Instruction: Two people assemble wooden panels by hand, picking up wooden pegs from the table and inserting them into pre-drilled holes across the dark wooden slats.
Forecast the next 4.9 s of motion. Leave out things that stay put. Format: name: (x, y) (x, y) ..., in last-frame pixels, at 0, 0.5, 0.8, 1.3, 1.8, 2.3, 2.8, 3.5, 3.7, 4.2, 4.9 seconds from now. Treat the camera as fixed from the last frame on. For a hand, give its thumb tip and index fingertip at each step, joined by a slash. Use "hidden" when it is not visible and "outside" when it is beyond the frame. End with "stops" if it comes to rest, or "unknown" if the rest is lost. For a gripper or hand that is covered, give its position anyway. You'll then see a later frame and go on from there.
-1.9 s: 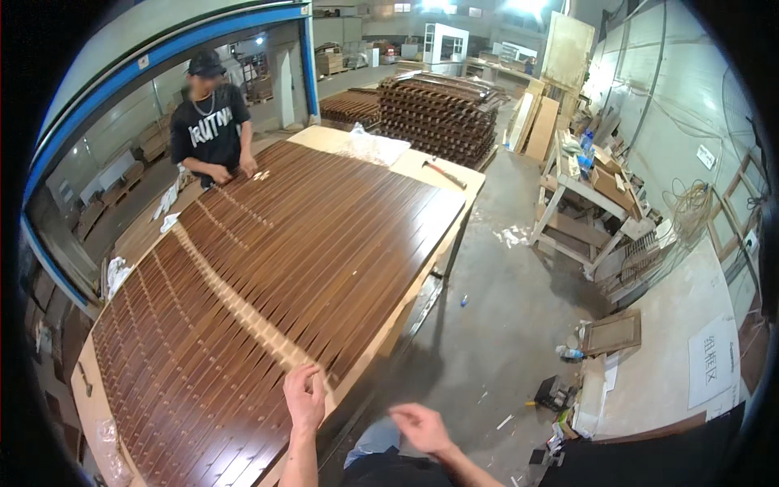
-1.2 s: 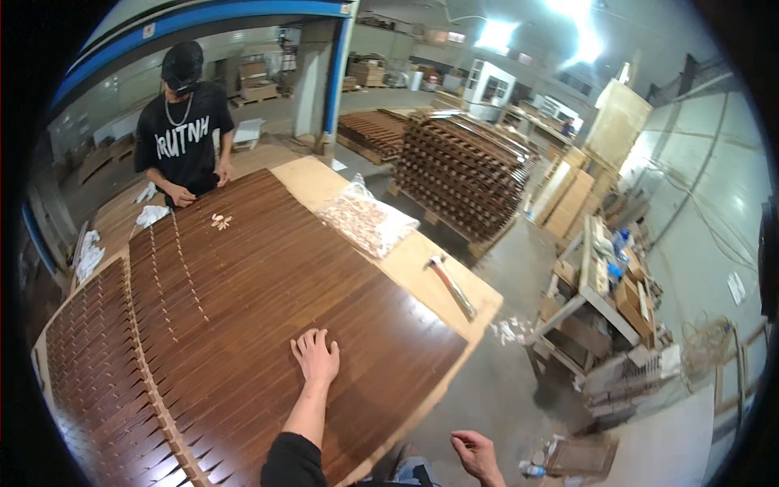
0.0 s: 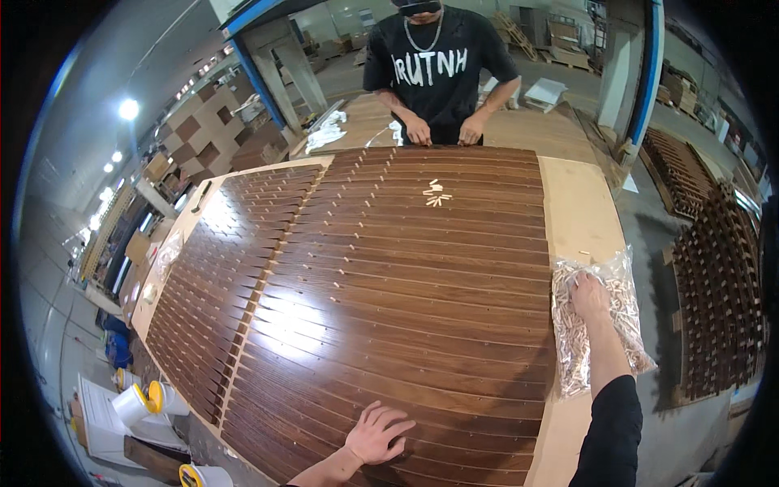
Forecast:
handful of wooden pegs: hidden hidden (545, 423) (448, 452) (382, 465) (374, 456) (319, 451) (326, 464) (327, 471) (279, 458) (255, 437)
wooden peg: hidden hidden hidden hidden hidden hidden (347, 444) (345, 444) (325, 461) (301, 467) (267, 454)
left hand: (404, 438)/(412, 423) (406, 438)/(416, 422) (411, 435)/(421, 417) (435, 437)/(455, 447) (396, 444)/(401, 450) (373, 435)/(376, 445) (317, 427)/(317, 444) (320, 443)/(330, 455) (320, 454)/(333, 463) (272, 445)/(278, 451) (254, 427)/(262, 429)
right hand: (575, 286)/(582, 278) (626, 278)/(618, 283) (566, 399)/(559, 406) (445, 454)/(437, 450) (367, 473)/(364, 458) (396, 455)/(394, 441) (407, 468)/(410, 460) (347, 449)/(348, 442) (324, 464)/(329, 455) (300, 469)/(306, 465) (269, 457)/(272, 455)

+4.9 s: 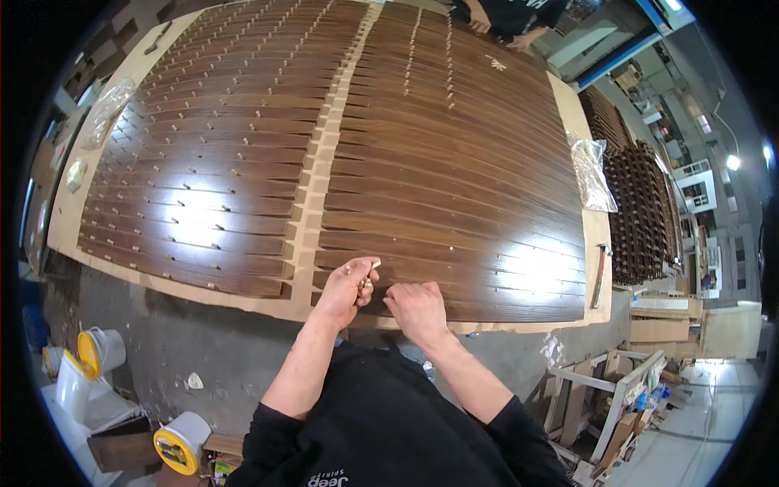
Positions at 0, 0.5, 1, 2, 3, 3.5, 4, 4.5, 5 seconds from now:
handful of wooden pegs: (365, 280) (401, 301) (379, 280) (386, 289) (360, 262) (377, 257) (376, 238) (375, 219) (375, 201)
wooden peg: (376, 263) (431, 293) (448, 306) hidden hidden hidden hidden hidden (449, 304)
wooden peg: hidden hidden hidden hidden (365, 263) (382, 263) (405, 260) (426, 257) (446, 277)
left hand: (367, 262)/(375, 262) (412, 283)/(416, 290) (383, 260)/(391, 266) (385, 257)/(402, 265) (355, 239)/(367, 245) (373, 237)/(384, 243) (393, 238)/(401, 253) (394, 203)/(387, 201) (357, 198)/(361, 186)
right hand: (388, 303)/(394, 297) (440, 294)/(439, 295) (452, 307)/(454, 303) (390, 277)/(391, 269) (390, 281)/(393, 280) (388, 269)/(390, 263) (395, 269)/(396, 255) (431, 255)/(432, 250) (454, 280)/(456, 277)

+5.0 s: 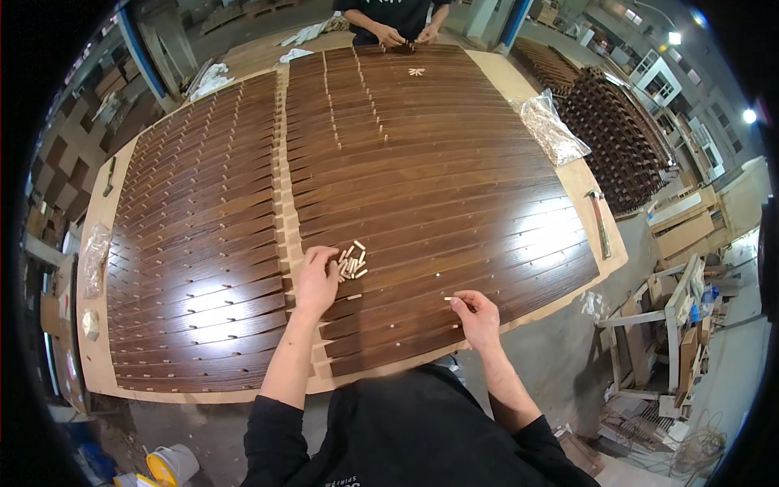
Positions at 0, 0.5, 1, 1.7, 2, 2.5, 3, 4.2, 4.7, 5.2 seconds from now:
wooden peg: (354, 297) (357, 299) (372, 303) (382, 308) stops
wooden peg: hidden (367, 236) (367, 236) (367, 236) (367, 236) (393, 236) (414, 244) (442, 296) stops
wooden peg: hidden hidden hidden hidden hidden hidden (371, 248) hidden (382, 290) (382, 290)
left hand: (337, 264)/(336, 253) (352, 305)/(348, 300) (372, 308)/(369, 303) (383, 312)/(376, 312) (386, 318)/(384, 311) (369, 265)/(359, 262) (374, 254)/(370, 247) (382, 299)/(381, 294) (361, 289)/(356, 285) (344, 269)/(337, 270)
right hand: (454, 300)/(456, 296) (452, 305)/(454, 301) (449, 296)/(455, 295) (447, 308)/(455, 307) (389, 250)/(390, 242) (405, 248)/(406, 239) (418, 248)/(418, 242) (446, 297)/(450, 295) (378, 272)/(378, 265) (427, 264)/(429, 259)

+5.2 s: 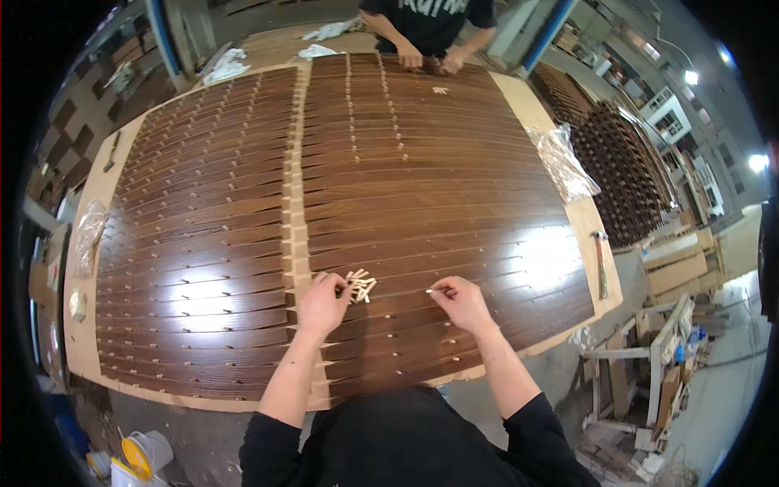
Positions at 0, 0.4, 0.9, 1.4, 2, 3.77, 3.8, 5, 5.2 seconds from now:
wooden peg: (431, 291) (446, 308) (442, 307) (443, 305) hidden hidden hidden (444, 307) (444, 307)
wooden peg: hidden (369, 287) (364, 293) (362, 297) (349, 299) hidden hidden (384, 297) (384, 297)
wooden peg: hidden hidden hidden hidden hidden (371, 273) (372, 272) (436, 270) (435, 270)
left hand: (350, 289)/(342, 288) (363, 292)/(359, 288) (362, 299)/(359, 295) (361, 302)/(357, 299) (344, 301)/(341, 302) (366, 308)/(360, 299) (367, 308)/(361, 299) (361, 286)/(358, 282) (372, 282)/(368, 282)
right hand: (434, 293)/(436, 288) (449, 309)/(454, 306) (445, 308)/(451, 306) (445, 304)/(452, 304) (380, 294)/(376, 287) (378, 278)/(380, 272) (374, 278)/(376, 272) (438, 270)/(443, 272) (438, 269)/(445, 271)

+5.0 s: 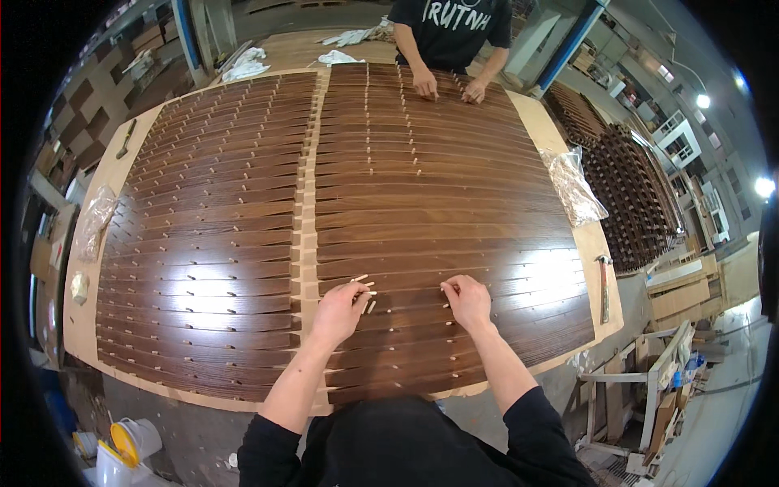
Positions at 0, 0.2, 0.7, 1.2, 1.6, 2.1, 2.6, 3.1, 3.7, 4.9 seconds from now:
wooden peg: (369, 284) (379, 292) (382, 292) stops
left hand: (367, 297)/(364, 293) (378, 294)/(374, 294) (379, 294)/(378, 291) (384, 294)/(383, 287) (379, 331)/(382, 307) (371, 329)/(381, 309) (372, 335)/(387, 317) (371, 342)/(373, 318) (369, 333)/(369, 311) (399, 330)/(385, 299)
right hand: (444, 286)/(449, 288) (445, 285)/(451, 287) (439, 290)/(447, 293) (437, 295)/(442, 291) (414, 318)/(417, 304) (416, 316)/(418, 307) (419, 317)/(421, 306) (478, 301)/(480, 294) (386, 315)/(388, 307) (415, 334)/(413, 330)

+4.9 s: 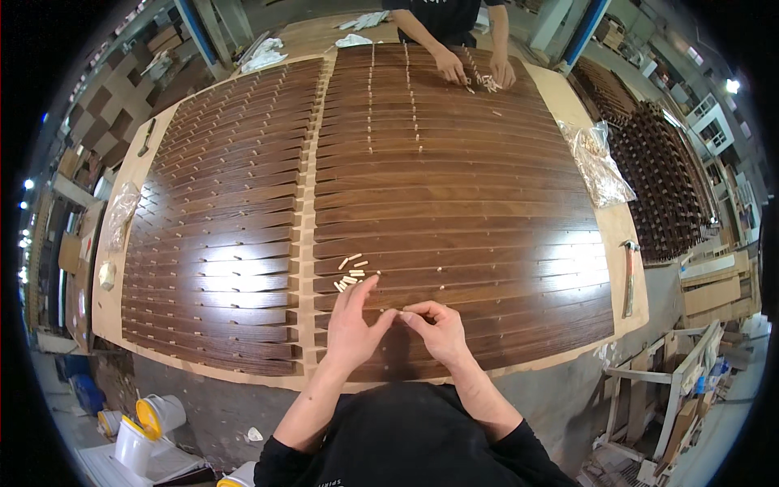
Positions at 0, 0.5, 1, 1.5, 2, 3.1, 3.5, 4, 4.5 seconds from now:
wooden peg: hidden hidden hidden hidden (386, 282) (436, 254) stops
left hand: (388, 311)/(374, 279) (315, 330)/(317, 321) (317, 325)/(315, 311) (319, 328)/(316, 313) (337, 280)/(333, 272) (368, 245)/(365, 244) (378, 258)/(374, 259) (350, 264)/(347, 256) (346, 265)/(341, 260)
right hand: (407, 316)/(407, 312) (406, 300)/(402, 294) (386, 291)/(389, 286) (385, 299)/(384, 290) (390, 289)/(392, 284) (437, 256)/(446, 256) (437, 259)/(444, 258) (412, 267)/(411, 261) (364, 264)/(361, 259)

